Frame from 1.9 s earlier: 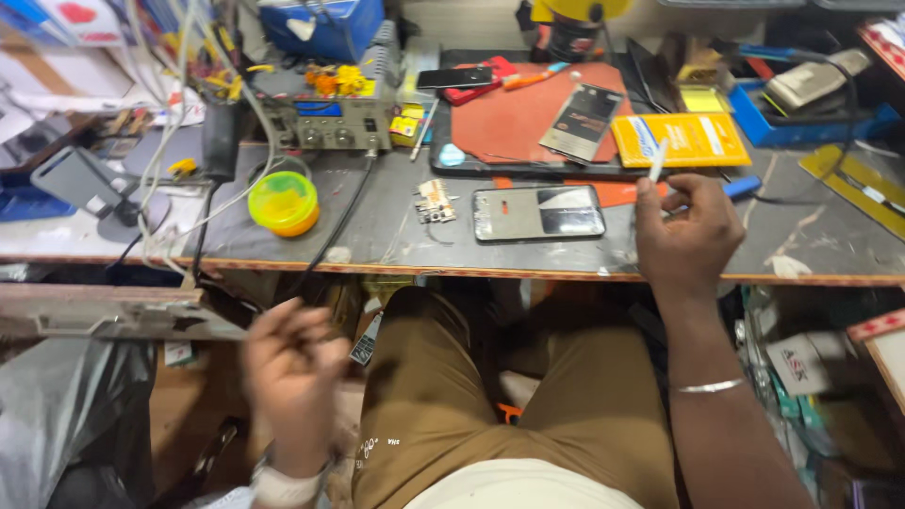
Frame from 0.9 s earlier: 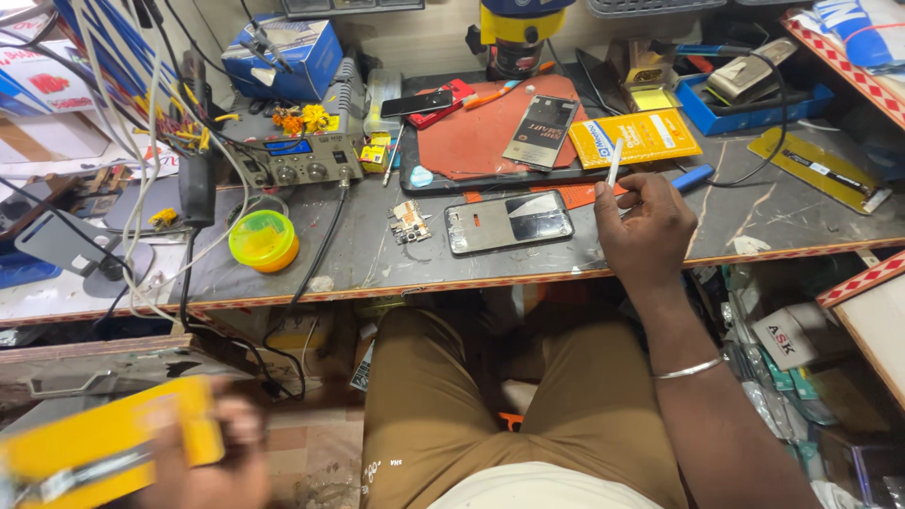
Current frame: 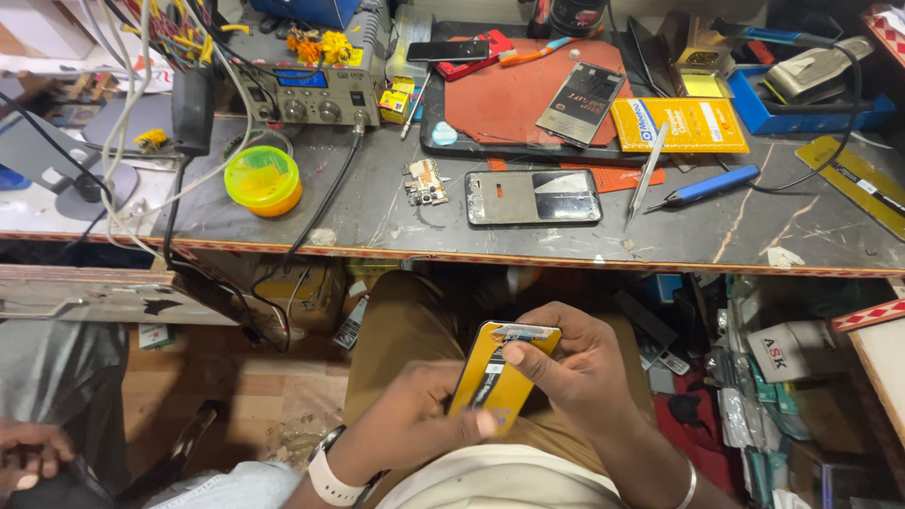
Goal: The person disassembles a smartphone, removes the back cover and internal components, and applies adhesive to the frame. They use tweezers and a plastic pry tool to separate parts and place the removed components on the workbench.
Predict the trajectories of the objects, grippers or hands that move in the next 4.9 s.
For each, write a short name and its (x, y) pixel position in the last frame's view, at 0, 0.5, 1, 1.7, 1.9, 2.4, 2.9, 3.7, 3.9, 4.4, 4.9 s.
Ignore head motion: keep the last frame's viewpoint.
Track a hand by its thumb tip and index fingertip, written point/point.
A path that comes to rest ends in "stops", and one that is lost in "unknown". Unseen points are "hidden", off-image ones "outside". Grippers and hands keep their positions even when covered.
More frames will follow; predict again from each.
yellow flex cable package: (502, 373) (489, 373) (500, 333) (445, 115) stops
left hand: (495, 427)/(490, 419) (477, 399)/(472, 390) (461, 369)/(465, 365) (420, 111)/(408, 113) (428, 127)/(375, 97) (492, 238)/(466, 154) (494, 244)/(473, 159) (497, 251)/(473, 175) (498, 253)/(474, 178) (497, 253)/(476, 183) (491, 229)/(474, 200)
right hand: (513, 352)/(512, 341) (502, 371)/(502, 352) (557, 294)/(545, 282) (563, 230)/(593, 161) (565, 228)/(597, 159) (582, 205)/(614, 161) (590, 196)/(617, 159) (596, 201)/(609, 156) (611, 196)/(618, 155) (604, 198)/(603, 168) (592, 213)/(593, 174)

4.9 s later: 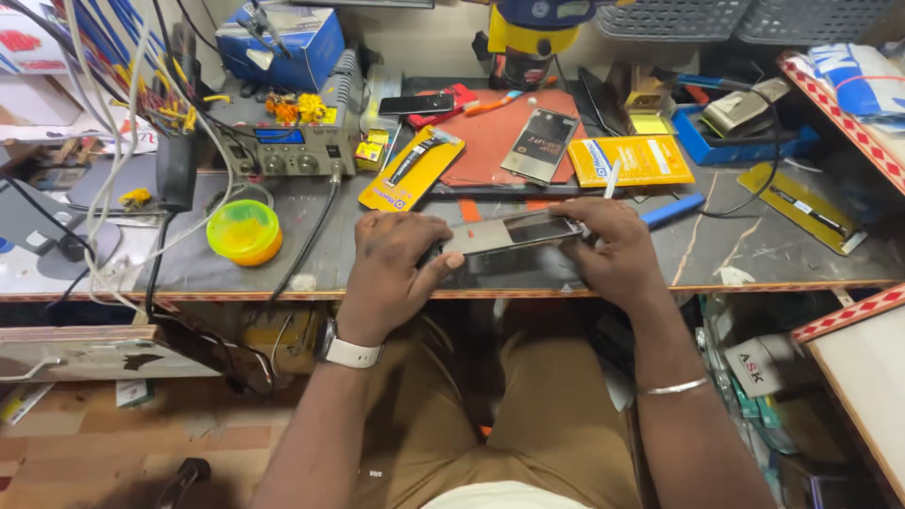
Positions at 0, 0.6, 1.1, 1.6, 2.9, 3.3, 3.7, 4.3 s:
disassembled smartphone frame: (509, 232) (504, 217) (501, 217) (501, 222) (498, 241) (497, 242) (493, 235) (499, 249)
left hand: (462, 267)/(445, 241) (436, 243)/(430, 237) (437, 245)/(424, 190) (436, 253)/(434, 195) (428, 255)/(428, 238) (418, 253)/(420, 243) (456, 279)/(431, 245) (470, 300)/(439, 226)
right hand: (557, 246)/(554, 210) (564, 232)/(574, 213) (560, 235)/(568, 211) (560, 233)/(570, 210) (562, 244)/(564, 225) (550, 258)/(553, 226) (545, 268)/(552, 217) (540, 270)/(553, 210)

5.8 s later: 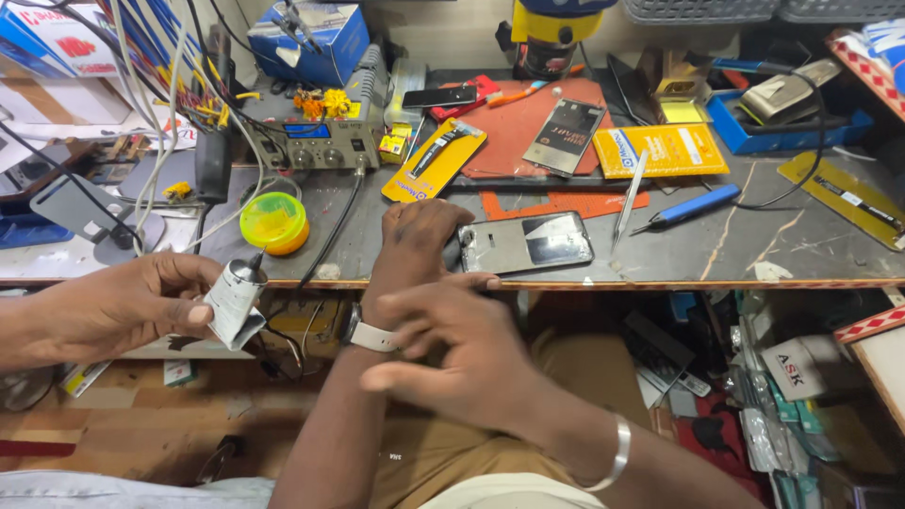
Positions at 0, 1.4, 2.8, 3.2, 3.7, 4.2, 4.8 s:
adhesive tube with black nozzle: (236, 301) (619, 184) (623, 160) (614, 178) (605, 204) (591, 201) (550, 206)
left hand: (494, 279)/(467, 217) (489, 281)/(462, 225) (490, 275)/(460, 228) (491, 274)/(459, 229) (491, 275)/(461, 229) (491, 278)/(462, 224) (492, 287)/(453, 192)
right hand: (379, 384)/(388, 310) (589, 196)/(593, 186) (607, 202)/(610, 186) (599, 214)/(599, 187) (594, 233)/(595, 211) (591, 221)/(604, 187) (565, 218)/(569, 201)

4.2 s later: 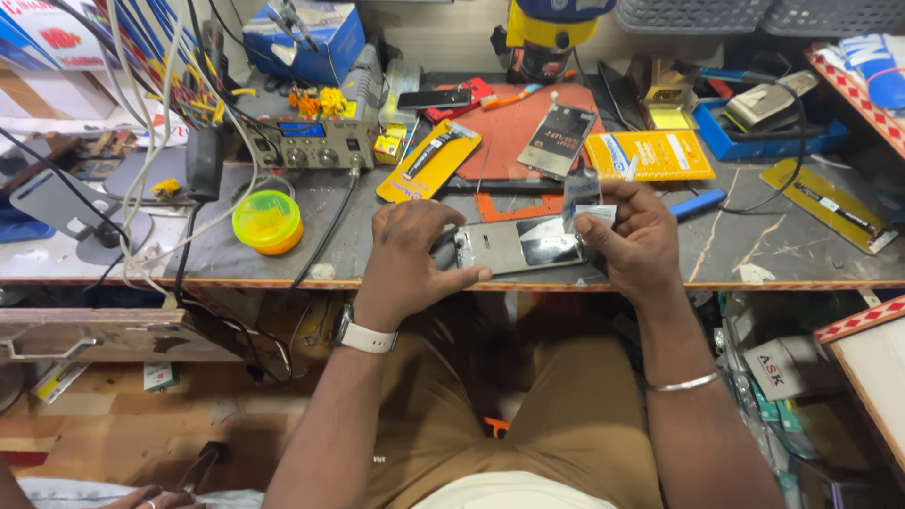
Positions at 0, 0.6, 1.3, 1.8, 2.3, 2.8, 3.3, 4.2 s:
disassembled smartphone frame: (520, 245) (518, 245) (499, 250) (496, 252) (510, 249) (510, 249) (510, 249) (491, 251)
adhesive tube with black nozzle: (585, 202) (546, 207) (493, 211) (491, 222) (739, 114) (736, 107) (494, 216) (489, 227)
left hand: (487, 278)/(459, 224) (488, 287)/(449, 192) (487, 290)/(432, 177) (488, 294)/(427, 172) (476, 293)/(429, 178) (485, 293)/(431, 172) (486, 296)/(424, 164) (488, 297)/(420, 166)
right hand: (585, 223)/(597, 189) (560, 220)/(564, 203) (504, 217)/(509, 199) (503, 227)/(506, 215) (720, 96)/(803, 59) (732, 115)/(743, 102) (516, 219)/(515, 206) (509, 222)/(504, 211)

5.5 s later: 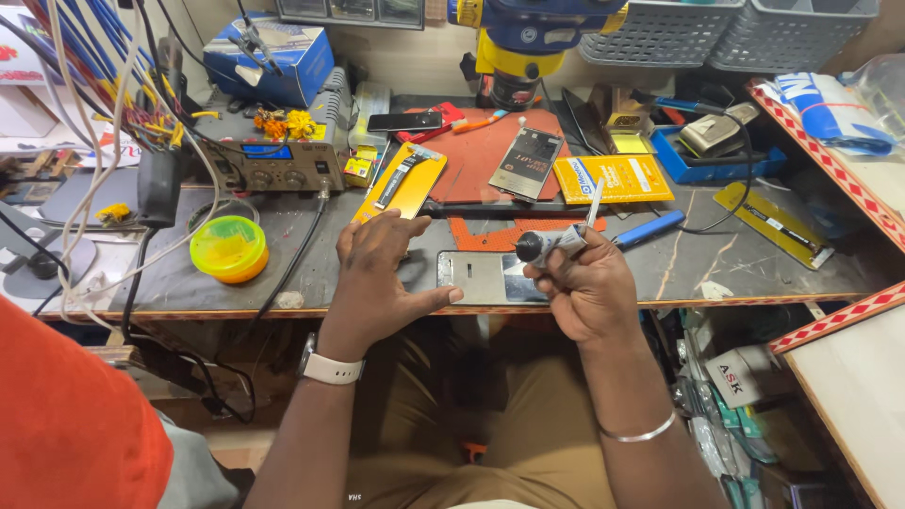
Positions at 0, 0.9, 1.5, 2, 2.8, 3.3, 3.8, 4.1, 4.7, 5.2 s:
adhesive tube with black nozzle: (552, 243) (519, 251) (514, 271) (514, 274) (519, 273) (486, 300) (477, 282) (489, 270) (496, 272) (505, 283)
left hand: (460, 300)/(424, 224) (461, 268)/(453, 252) (454, 294)/(456, 286) (445, 299)/(446, 291) (451, 293)/(447, 292) (497, 302)/(469, 302) (491, 270)/(479, 275) (496, 276)/(488, 273) (494, 291)/(501, 277) (498, 305)/(503, 281)
right hand: (550, 253)/(557, 243) (518, 255)/(521, 249) (520, 277)/(518, 266) (515, 280)/(515, 270) (521, 277)/(522, 268) (518, 314)/(496, 300) (504, 328)/(505, 311) (510, 311)/(507, 302) (504, 306)/(511, 285) (509, 307)/(502, 272)

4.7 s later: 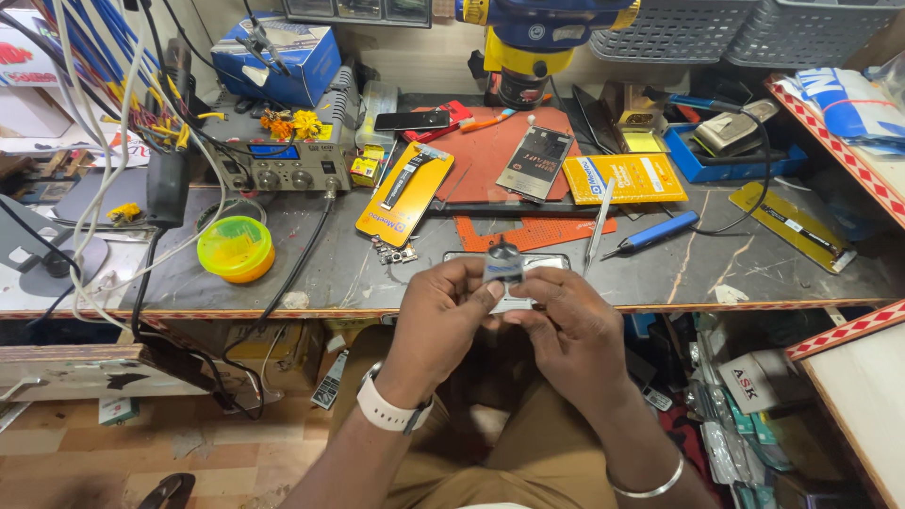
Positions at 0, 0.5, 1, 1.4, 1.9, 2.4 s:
adhesive tube with black nozzle: (505, 273) (513, 284) (513, 283) (513, 282) (517, 274) (515, 254)
left hand: (502, 292)/(509, 278) (507, 307)/(511, 282) (484, 297)/(500, 273) (501, 294)/(507, 279) (508, 290)/(504, 272) (502, 274)/(482, 244)
right hand: (513, 307)/(520, 287) (517, 309)/(511, 274) (517, 305)/(516, 276) (522, 296)/(523, 273) (529, 284)/(526, 262) (519, 267)/(519, 243)

